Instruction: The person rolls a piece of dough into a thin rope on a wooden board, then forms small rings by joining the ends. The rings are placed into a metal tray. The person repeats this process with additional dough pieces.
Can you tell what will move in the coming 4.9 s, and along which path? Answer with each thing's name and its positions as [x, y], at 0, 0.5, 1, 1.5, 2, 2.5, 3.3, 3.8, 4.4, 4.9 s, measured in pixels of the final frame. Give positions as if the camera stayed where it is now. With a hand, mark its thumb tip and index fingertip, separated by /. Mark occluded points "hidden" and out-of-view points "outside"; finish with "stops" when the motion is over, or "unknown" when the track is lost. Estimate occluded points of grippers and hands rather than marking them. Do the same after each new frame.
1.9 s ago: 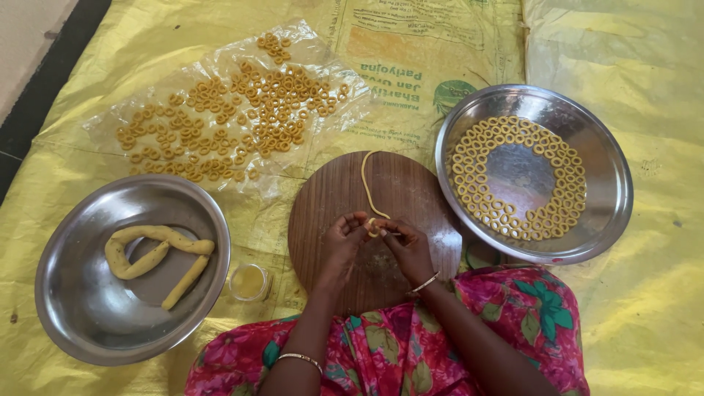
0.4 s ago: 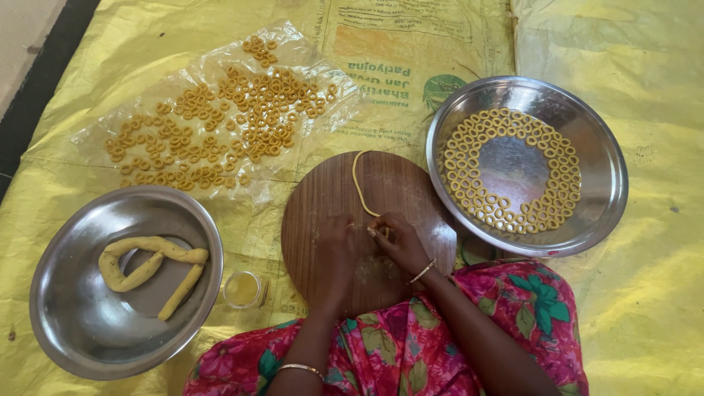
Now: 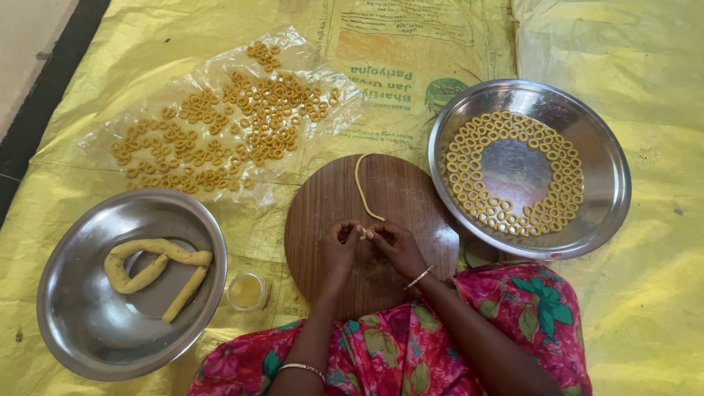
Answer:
left hand: [358, 228]/[356, 225] [361, 225]/[366, 226] [361, 227]/[365, 224] [369, 235]/[367, 227] [365, 235]/[363, 225] [355, 232]/[350, 221] [362, 225]/[364, 215] [366, 226]/[370, 224] [373, 231]/[372, 228] [360, 228]/[354, 224]
right hand: [371, 235]/[369, 232] [377, 233]/[374, 231] [378, 234]/[376, 232] [376, 236]/[378, 233] [377, 234]/[376, 232] [399, 212]/[398, 204] [377, 232]/[378, 226] [376, 233]/[376, 228] [380, 234]/[377, 222] [376, 241]/[375, 230]

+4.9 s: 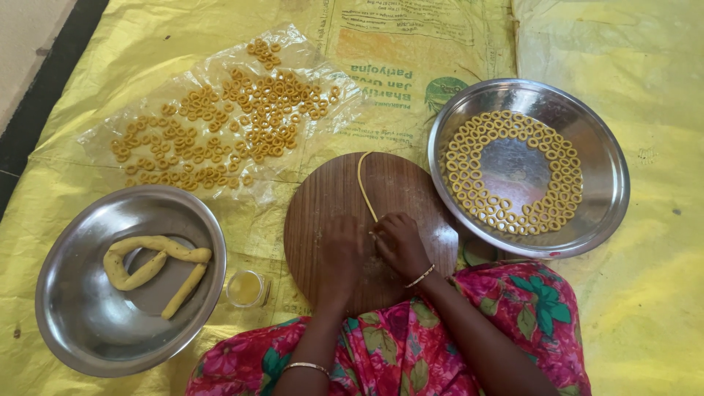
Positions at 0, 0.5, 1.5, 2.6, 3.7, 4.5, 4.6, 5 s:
thin dough rope: [363, 190] [365, 199] [365, 199] [365, 200] [363, 198] [372, 198] stops
small dough ring: hidden [360, 227] [375, 236] [347, 235] [328, 234] stops
left hand: [360, 227]/[355, 223] [359, 224]/[358, 222] [371, 232]/[368, 221] [337, 224]/[335, 220] [360, 223]/[362, 219] [370, 231]/[370, 230] stops
right hand: [377, 239]/[375, 229] [374, 235]/[372, 226] [383, 231]/[381, 226] [379, 254]/[370, 245] [390, 230]/[387, 227] [379, 231]/[377, 225] [382, 230]/[378, 221] [378, 241]/[373, 229]

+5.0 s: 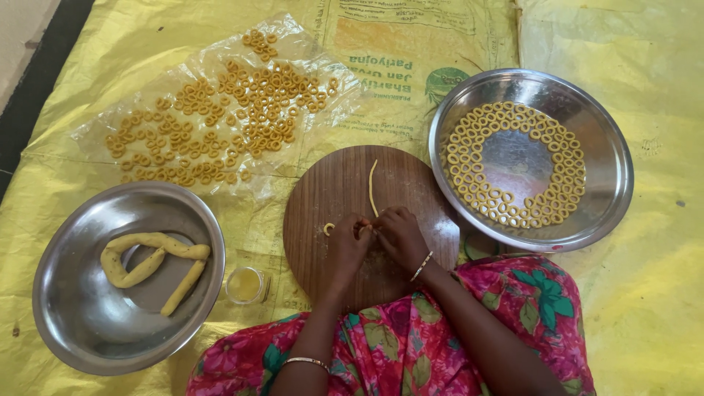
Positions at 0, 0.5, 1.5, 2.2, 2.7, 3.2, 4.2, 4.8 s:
small dough ring: [364, 230] [356, 222] [375, 231] [373, 231] [351, 222] [334, 207] stops
left hand: [370, 227]/[365, 224] [353, 215]/[354, 214] [372, 227]/[371, 225] [367, 224]/[363, 216] [352, 215]/[346, 211] [343, 215]/[341, 213] [368, 222]/[370, 222] [370, 227]/[370, 224]

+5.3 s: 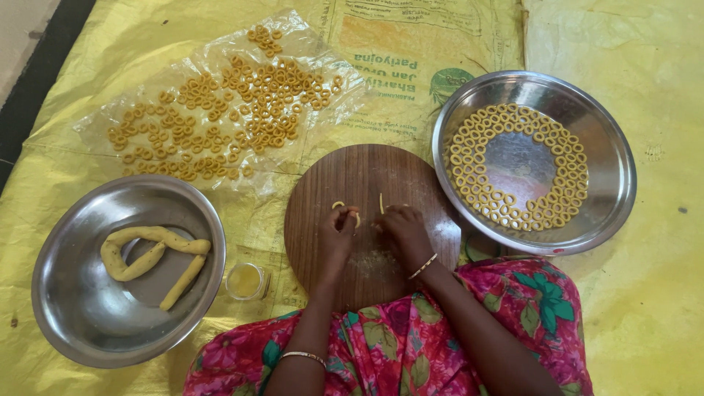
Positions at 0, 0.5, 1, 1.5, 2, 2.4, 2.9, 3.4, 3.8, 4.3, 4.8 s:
thin dough rope: [382, 207] [378, 207] [378, 207] [378, 207] [381, 216] [381, 215] [370, 224] hidden hidden hidden hidden
small dough ring: [355, 219] [372, 231] [378, 231] [378, 230] [359, 221] [366, 210] stops
left hand: [354, 213]/[357, 210] [370, 223]/[368, 218] [369, 222]/[372, 221] [368, 222]/[372, 221] [355, 216]/[352, 211] [357, 220]/[353, 216] [364, 220]/[364, 217] [368, 220]/[372, 217] [374, 223]/[375, 220] [367, 224]/[364, 222] [362, 220]/[363, 219]
right hand: [383, 234]/[378, 219] [379, 229]/[381, 219] [387, 225]/[386, 215] [384, 227]/[383, 216] [378, 254]/[372, 243] [384, 240]/[381, 230] [386, 231]/[385, 227] [382, 226]/[382, 221] [386, 226]/[381, 218] [381, 234]/[384, 226] [384, 230]/[384, 219]

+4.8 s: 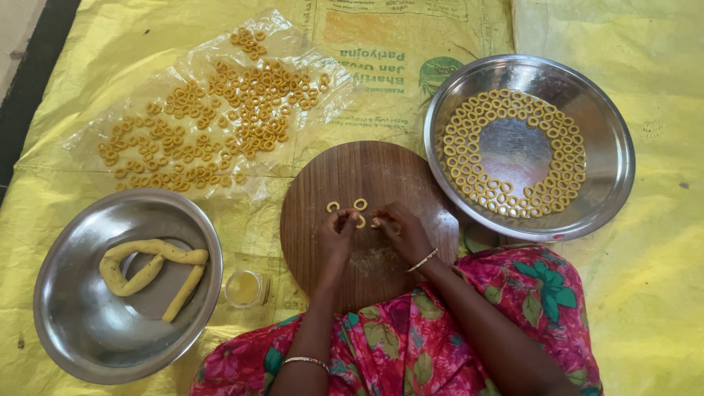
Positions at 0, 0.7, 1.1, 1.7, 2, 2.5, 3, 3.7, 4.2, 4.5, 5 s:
small dough ring: [360, 221] [369, 227] [370, 227] [370, 228] [366, 227] [363, 231] [360, 241] stops
left hand: [355, 215]/[356, 214] [364, 220]/[366, 215] [367, 221]/[367, 217] [360, 217]/[363, 217] [365, 224]/[361, 217] [360, 222]/[356, 219] [351, 214]/[353, 212] [361, 214]/[364, 215] [365, 220]/[366, 218] stops

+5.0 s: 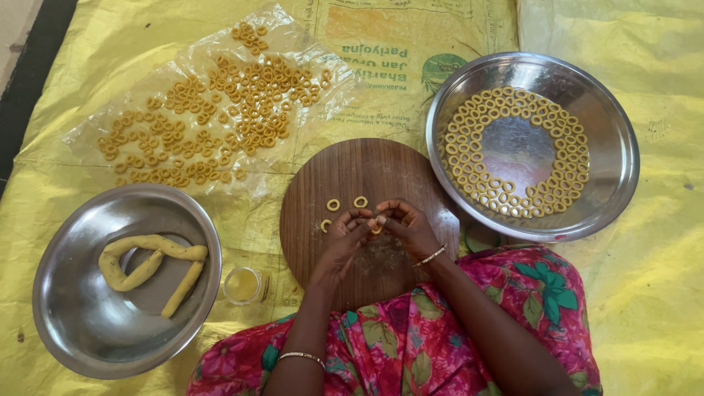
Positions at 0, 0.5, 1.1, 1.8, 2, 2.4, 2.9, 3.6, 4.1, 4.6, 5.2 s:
small dough ring: [376, 228] [374, 229] [377, 226] [373, 222] [369, 220] [367, 220] [368, 219] [331, 210] [338, 219] stops
round steel tray of dough rings: [532, 147] [532, 147] [532, 147] [532, 147] [532, 147] [526, 148] [527, 152] [518, 148] stops
left hand: [372, 221]/[370, 214] [371, 222]/[372, 221] [369, 219]/[370, 215] [365, 219]/[366, 213] [362, 216]/[363, 213] [360, 215]/[362, 212] [361, 215]/[362, 210] [315, 208]/[325, 206] [330, 213]/[334, 211] stops
right hand: [383, 220]/[380, 209] [379, 224]/[378, 212] [384, 218]/[378, 210] [386, 215]/[380, 209] [389, 215]/[388, 206] [493, 230]/[502, 213] [437, 193]/[441, 187] [359, 206]/[359, 198] [469, 163]/[472, 156] [491, 178]/[489, 179] [490, 177]/[487, 179]

